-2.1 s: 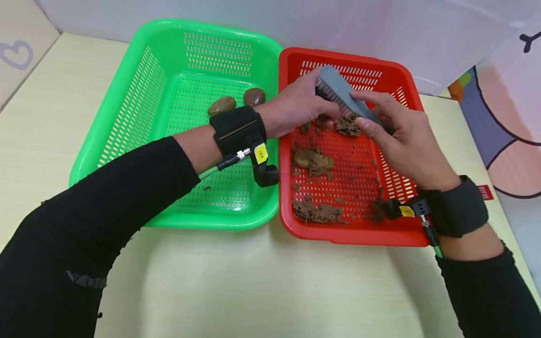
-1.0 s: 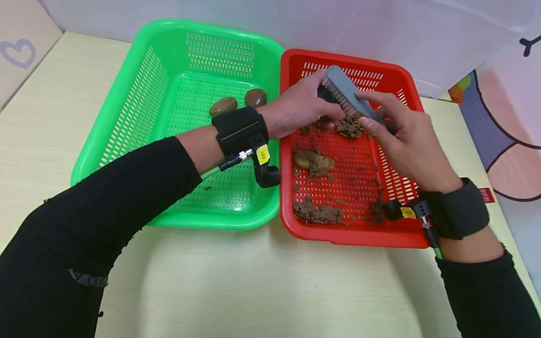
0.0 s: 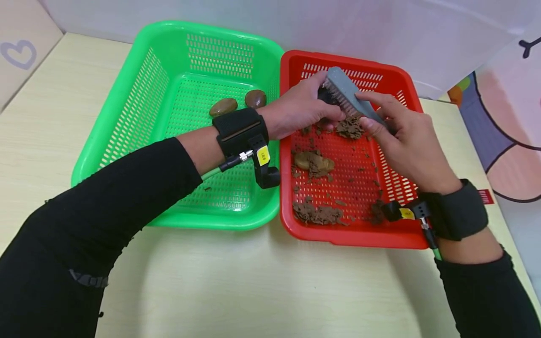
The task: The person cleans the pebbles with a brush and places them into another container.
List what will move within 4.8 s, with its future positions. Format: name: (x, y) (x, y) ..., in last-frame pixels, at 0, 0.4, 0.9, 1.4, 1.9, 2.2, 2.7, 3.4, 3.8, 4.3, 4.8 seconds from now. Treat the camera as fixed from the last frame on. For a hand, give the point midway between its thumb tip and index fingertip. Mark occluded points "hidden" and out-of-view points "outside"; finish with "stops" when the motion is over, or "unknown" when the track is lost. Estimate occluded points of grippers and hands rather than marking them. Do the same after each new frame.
gray-blue cleaning brush: (356, 100) (354, 101) (361, 100) (356, 101) (352, 104) (360, 100) (354, 101) (361, 99) (372, 94) (359, 97) (362, 97)
right hand: (359, 110) (358, 113) (362, 110) (360, 111) (356, 115) (361, 109) (358, 113) (363, 109) (374, 101) (364, 109) (365, 108)

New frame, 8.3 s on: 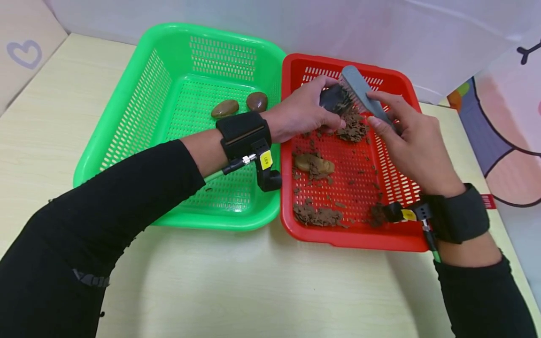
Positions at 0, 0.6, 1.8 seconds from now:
right hand: (367, 111) (376, 104) unknown

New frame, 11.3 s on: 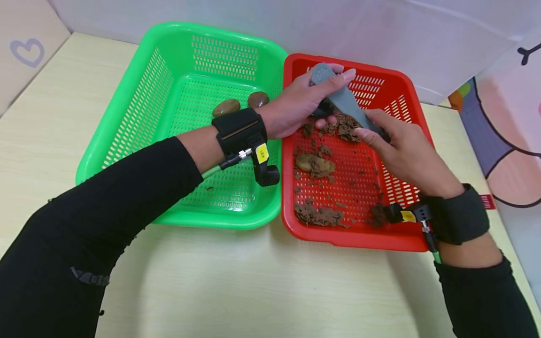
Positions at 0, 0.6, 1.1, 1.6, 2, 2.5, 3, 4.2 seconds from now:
gray-blue cleaning brush: (346, 100) (357, 94) (347, 100) (345, 100) (347, 99) (353, 95) (353, 96) (365, 86)
large flat black pebble: (324, 105) (325, 101) (324, 105) (321, 106) (322, 105) (323, 108) (321, 110) (320, 94)
left hand: (345, 77) (342, 76) (341, 75) (342, 77) (343, 77) (347, 83) (345, 80) (326, 61)

